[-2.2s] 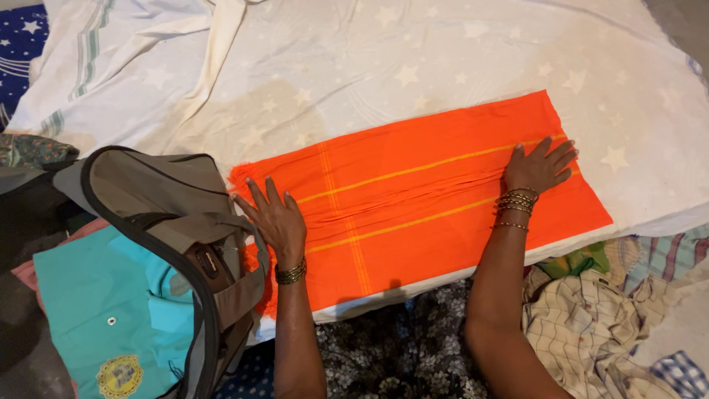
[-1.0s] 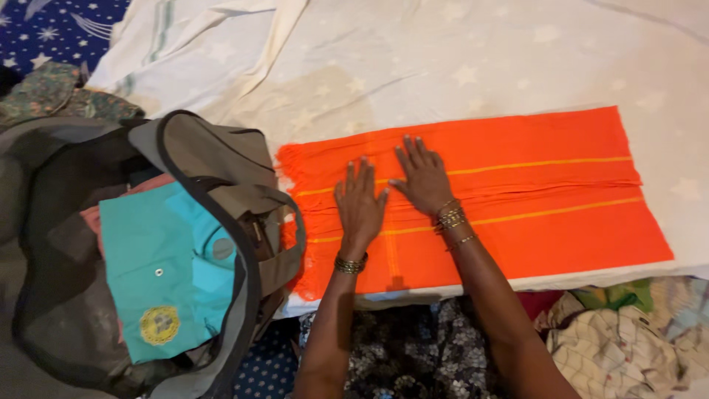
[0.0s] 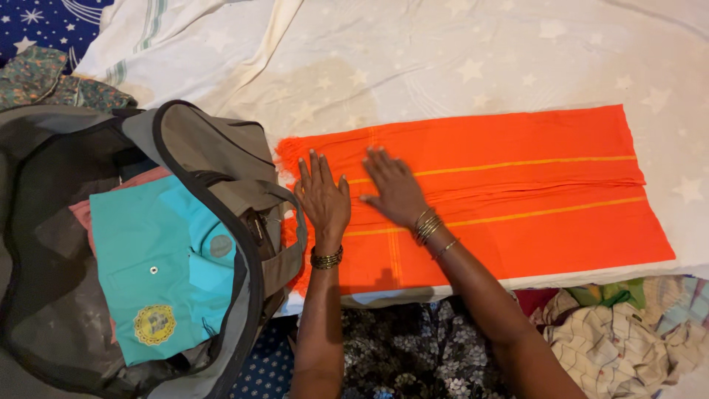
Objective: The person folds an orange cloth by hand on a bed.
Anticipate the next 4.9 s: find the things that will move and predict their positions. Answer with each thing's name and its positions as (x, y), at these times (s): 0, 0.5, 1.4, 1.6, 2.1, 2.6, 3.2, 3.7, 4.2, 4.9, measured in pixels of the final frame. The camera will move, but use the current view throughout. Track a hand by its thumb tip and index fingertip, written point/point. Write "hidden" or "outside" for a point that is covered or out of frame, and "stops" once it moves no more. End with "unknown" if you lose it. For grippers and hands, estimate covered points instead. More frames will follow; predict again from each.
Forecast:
left hand: (342, 177)/(320, 156) (345, 176)/(321, 155) (345, 177)/(322, 155) (345, 178)/(321, 156) (344, 178)/(321, 156) (345, 179)/(320, 157) (343, 177)/(321, 155) (368, 177)/(363, 156) (323, 168)/(302, 156) (319, 188)/(301, 174)
right hand: (360, 199)/(368, 158) (466, 139)/(496, 116) (523, 131)/(556, 115) (512, 133)/(546, 117) (369, 196)/(372, 158) (507, 135)/(540, 120) (373, 188)/(375, 152) (416, 149)/(434, 122) (329, 163)/(331, 129) (319, 137)/(315, 116)

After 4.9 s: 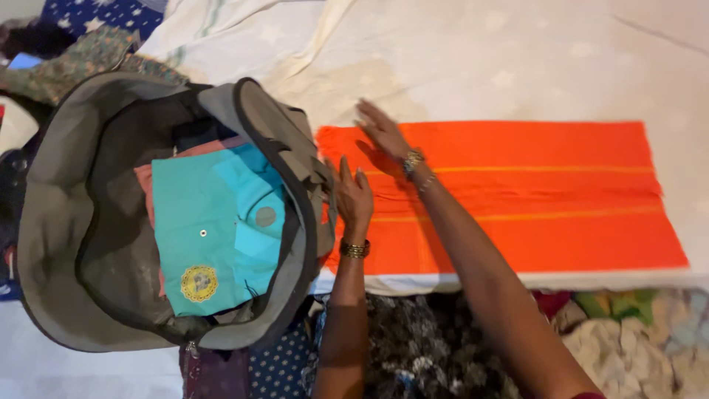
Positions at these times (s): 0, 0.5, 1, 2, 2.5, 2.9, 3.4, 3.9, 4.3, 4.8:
left hand: (360, 171)/(342, 157) (408, 240)/(393, 210) (436, 276)/(418, 250) (417, 246)/(393, 227) (384, 264)/(359, 245) (382, 263)/(356, 243) (378, 257)/(354, 236) (368, 256)/(356, 259) (449, 292)/(445, 296) outside
right hand: (362, 125)/(359, 106) (512, 208)/(546, 184) (461, 248)/(480, 212) (585, 225)/(602, 197) (585, 219)/(609, 195) (580, 222)/(611, 195) (583, 223)/(614, 196) stops

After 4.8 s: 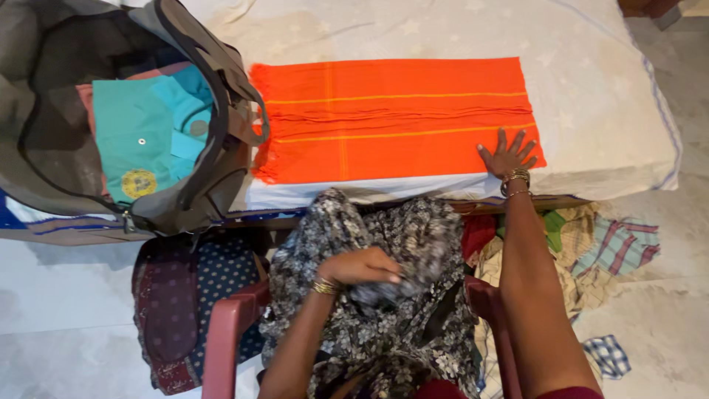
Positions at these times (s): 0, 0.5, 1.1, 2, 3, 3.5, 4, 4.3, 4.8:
left hand: (396, 280)/(378, 278) (354, 187)/(352, 172) (304, 190)/(299, 177) (325, 138)/(308, 107) (316, 132)/(306, 109) (313, 136)/(300, 117) stops
right hand: (475, 147)/(502, 126) (475, 148)/(503, 128) (477, 149)/(507, 129) (488, 149)/(513, 129) (472, 125)/(486, 117) (458, 140)/(470, 120) (355, 153)/(357, 121) (367, 142)/(374, 111) (409, 123)/(428, 99)

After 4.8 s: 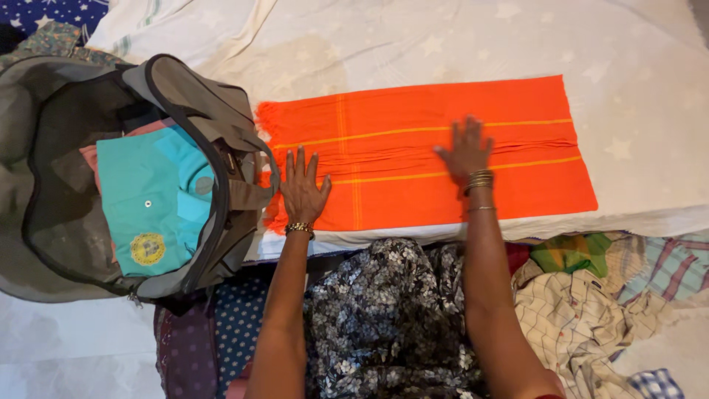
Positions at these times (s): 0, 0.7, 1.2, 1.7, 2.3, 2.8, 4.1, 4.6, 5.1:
orange cloth with yellow stripes: (421, 153) (421, 153) (421, 153) (421, 153) (421, 153) (421, 153) (421, 153) (432, 162) (464, 149)
left hand: (328, 178)/(316, 155) (328, 178)/(315, 155) (328, 178)/(315, 156) (328, 178)/(314, 156) (326, 179)/(313, 157) (329, 179)/(315, 156) (311, 219)/(272, 222) (316, 192)/(298, 184) (434, 173)/(420, 151)
right hand: (433, 151)/(454, 122) (542, 138)/(579, 135) (559, 141)/(567, 142) (554, 139)/(573, 145) (565, 144)/(574, 147) (559, 143)/(579, 144) (312, 194)/(324, 156) (315, 179)/(326, 149) (452, 123)/(432, 127)

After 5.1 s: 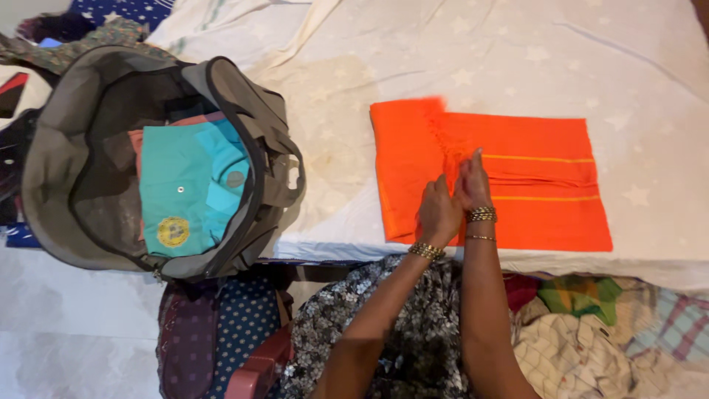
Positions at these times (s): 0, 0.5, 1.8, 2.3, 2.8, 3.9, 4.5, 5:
left hand: (452, 196)/(441, 174) (400, 237)/(395, 213) (410, 218)/(395, 191) (410, 218)/(393, 190) (417, 181)/(405, 158) (422, 162)/(411, 139) stops
right hand: (474, 152)/(454, 153) (440, 198)/(454, 166) (431, 189)/(459, 170) (398, 172)/(415, 145) (415, 155)/(440, 137) (438, 154)/(457, 136) (417, 138)/(432, 115) (427, 137)/(446, 120)

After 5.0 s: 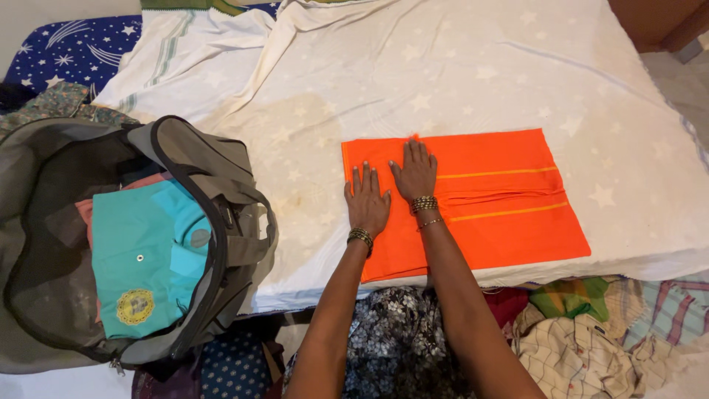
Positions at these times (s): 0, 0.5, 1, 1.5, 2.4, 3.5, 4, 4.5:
left hand: (389, 191)/(372, 168) (389, 190)/(371, 168) (388, 189)/(371, 167) (388, 190)/(371, 169) (388, 194)/(371, 169) (394, 287)/(380, 261) (366, 282)/(373, 261) (364, 282)/(372, 261)
right hand: (390, 162)/(407, 142) (415, 142)/(417, 127) (417, 134)/(424, 134) (419, 130)/(439, 113) (489, 186)/(485, 168) (433, 267)/(430, 256) (441, 262)/(435, 256) (438, 268)/(434, 260)

